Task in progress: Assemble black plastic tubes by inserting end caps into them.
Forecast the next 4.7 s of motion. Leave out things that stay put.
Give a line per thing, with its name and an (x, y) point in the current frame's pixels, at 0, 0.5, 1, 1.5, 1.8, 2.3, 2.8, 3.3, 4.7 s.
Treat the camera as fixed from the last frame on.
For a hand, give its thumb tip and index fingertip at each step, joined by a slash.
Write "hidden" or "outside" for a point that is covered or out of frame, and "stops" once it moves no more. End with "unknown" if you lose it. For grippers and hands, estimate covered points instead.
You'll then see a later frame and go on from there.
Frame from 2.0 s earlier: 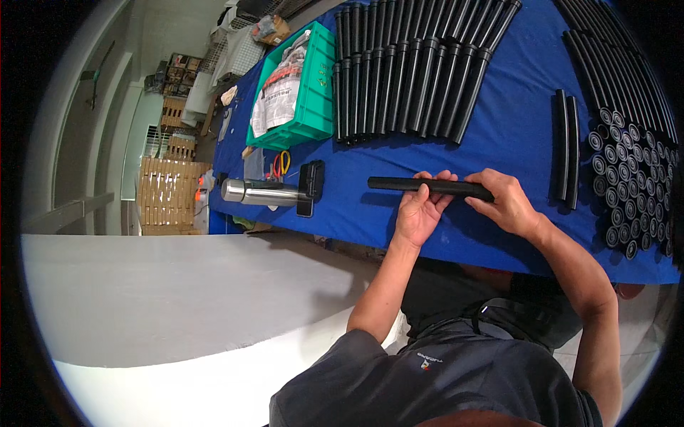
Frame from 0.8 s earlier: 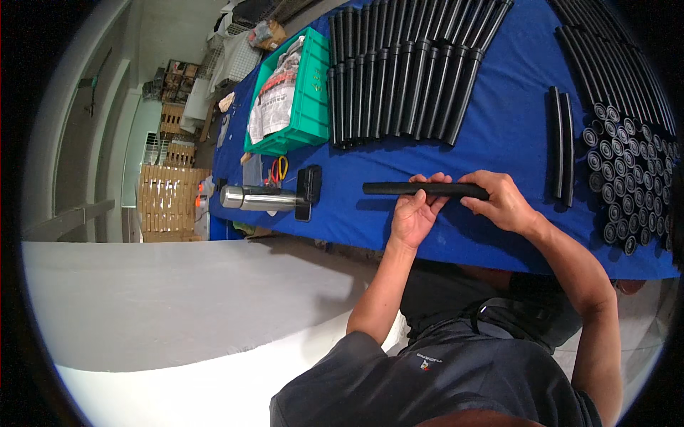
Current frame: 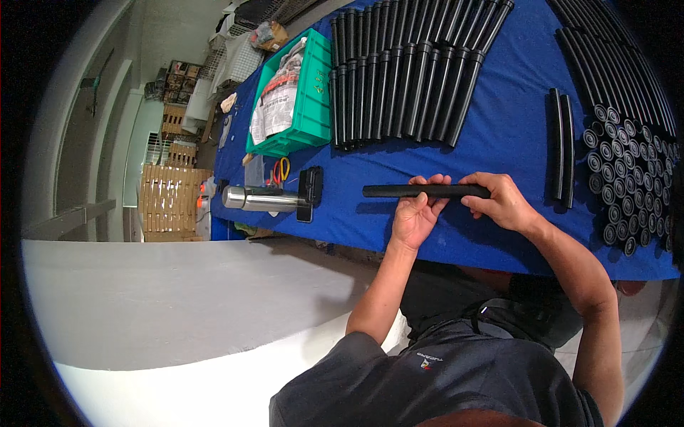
black plastic tube with end cap: (426, 191) (426, 192) (426, 191) (433, 193) (441, 200) (319, 25) (337, 29) (331, 32) hidden
left hand: (424, 196)/(422, 179) (423, 196)/(422, 181) (422, 194)/(424, 179) (378, 202)/(371, 188) (415, 219)/(413, 201) (325, 26)/(323, 28) (356, 34)/(346, 34) (352, 36)/(345, 34) (568, 144)/(588, 137)
right hand: (466, 199)/(461, 188) (465, 198)/(462, 188) (466, 199)/(463, 185) (469, 187)/(465, 180) (467, 191)/(461, 174) (468, 205)/(460, 176) (472, 211)/(464, 186) (471, 212)/(463, 188) (451, 207)/(449, 198)

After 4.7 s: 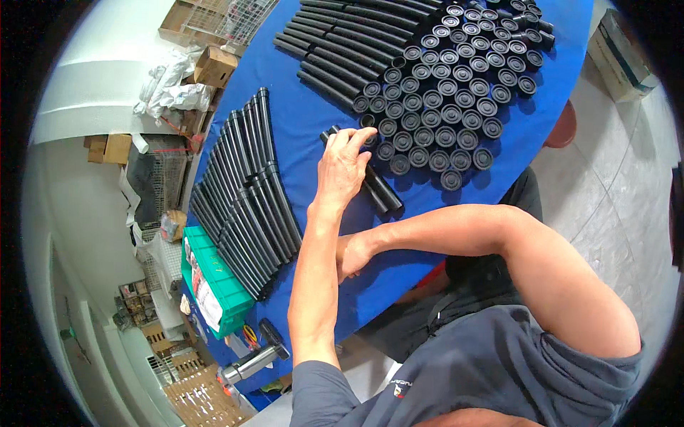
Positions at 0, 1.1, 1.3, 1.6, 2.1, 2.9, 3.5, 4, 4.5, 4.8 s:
round black end cap: (370, 140) (316, 169) (309, 175) stops
left hand: (367, 154)/(372, 131) (320, 180)/(300, 157) (321, 201)/(298, 183) (328, 212)/(316, 206) (331, 212)/(322, 205) stops
right hand: (335, 286)/(333, 279) (344, 284)/(342, 273) (376, 314)/(365, 304) (492, 346)/(485, 339) (490, 357)/(487, 349) (510, 342)/(512, 330) (534, 334)/(534, 325) (549, 352)/(543, 339) (490, 175)/(504, 144) (479, 166)/(499, 136)

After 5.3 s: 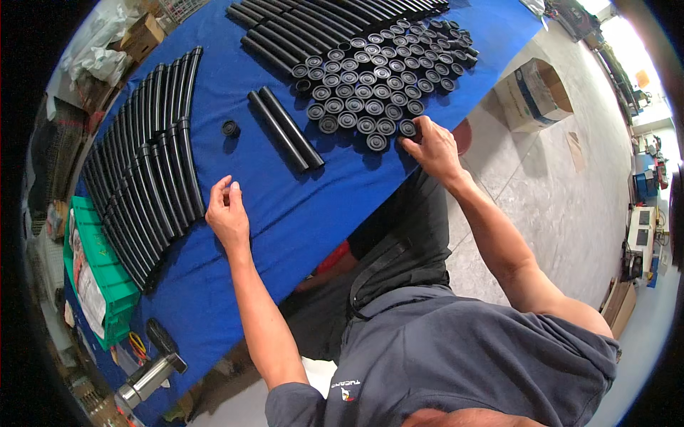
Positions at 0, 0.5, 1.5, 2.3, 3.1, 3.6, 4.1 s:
black plastic tube: (278, 130) (278, 130) (278, 130) (268, 136) (284, 191) (249, 260) (238, 250)
left hand: (234, 182)/(229, 177) (232, 183)/(227, 178) (237, 180)/(233, 176) (237, 178)/(233, 175) (233, 179)/(230, 174) (258, 262)/(231, 252) (238, 268)/(222, 257)
right hand: (403, 140)/(417, 123) (406, 143)/(419, 123) (333, 133)/(340, 115) (300, 192)/(286, 166) (316, 252)/(310, 237) (283, 250)/(272, 235) (255, 253)/(229, 252)

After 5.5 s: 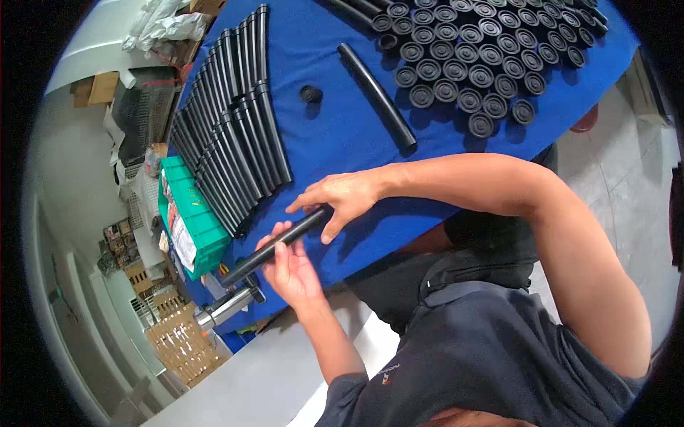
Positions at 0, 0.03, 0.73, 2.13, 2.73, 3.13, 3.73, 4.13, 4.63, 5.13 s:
black plastic tube: (277, 244) (282, 239) (314, 225) (317, 221) (289, 236) (295, 235) (316, 216) (310, 223) (315, 233) (309, 224)
left hand: (284, 241)/(275, 232) (281, 241)/(276, 231) (319, 231)/(300, 224) (321, 235)/(306, 223) (307, 237)/(293, 227) (287, 238)/(286, 228) (320, 225)/(295, 215) (317, 231)/(303, 222) (319, 246)/(310, 231) (307, 237)/(328, 218)
right hand: (327, 238)/(291, 211) (328, 238)/(291, 214) (330, 233)/(304, 227) (329, 231)/(307, 222) (330, 237)/(297, 203) (331, 231)/(306, 218) (327, 216)/(312, 208) (327, 224)/(296, 219) (332, 240)/(306, 234) (323, 225)/(307, 208)

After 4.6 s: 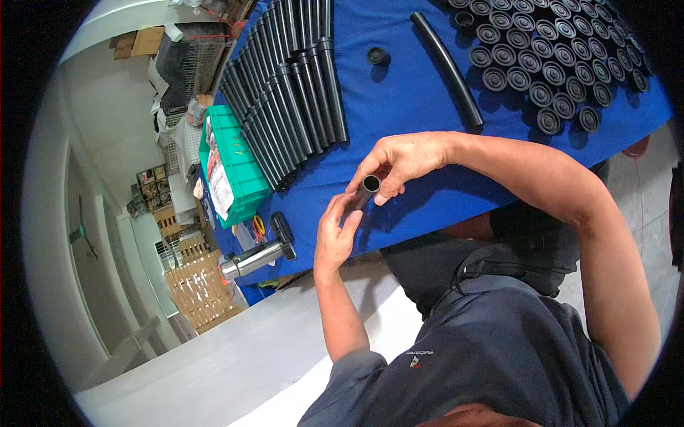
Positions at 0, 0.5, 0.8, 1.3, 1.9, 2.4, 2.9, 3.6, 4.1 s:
black plastic tube: (360, 196) (356, 186) (347, 187) (341, 185) (337, 184) (336, 187) (335, 185) (346, 182) (350, 183)
round black end cap: (377, 56) (377, 56) (377, 56) (382, 41) (380, 148) (377, 153) (379, 154) (387, 150) (383, 163)
left hand: (362, 210)/(355, 194) (352, 199)/(377, 184) (349, 187)/(350, 169) (346, 181)/(343, 170) (356, 173)/(341, 167) (356, 174)/(343, 169) (358, 169)/(346, 166) (342, 191)/(333, 178) (337, 194)/(334, 182)
right hand: (380, 205)/(352, 195) (372, 189)/(358, 169) (370, 156)/(364, 130) (390, 53)/(379, 45) (382, 158)/(372, 145) (381, 164)/(372, 149) (384, 163)/(371, 148) (382, 165)/(375, 148) (379, 181)/(370, 163)

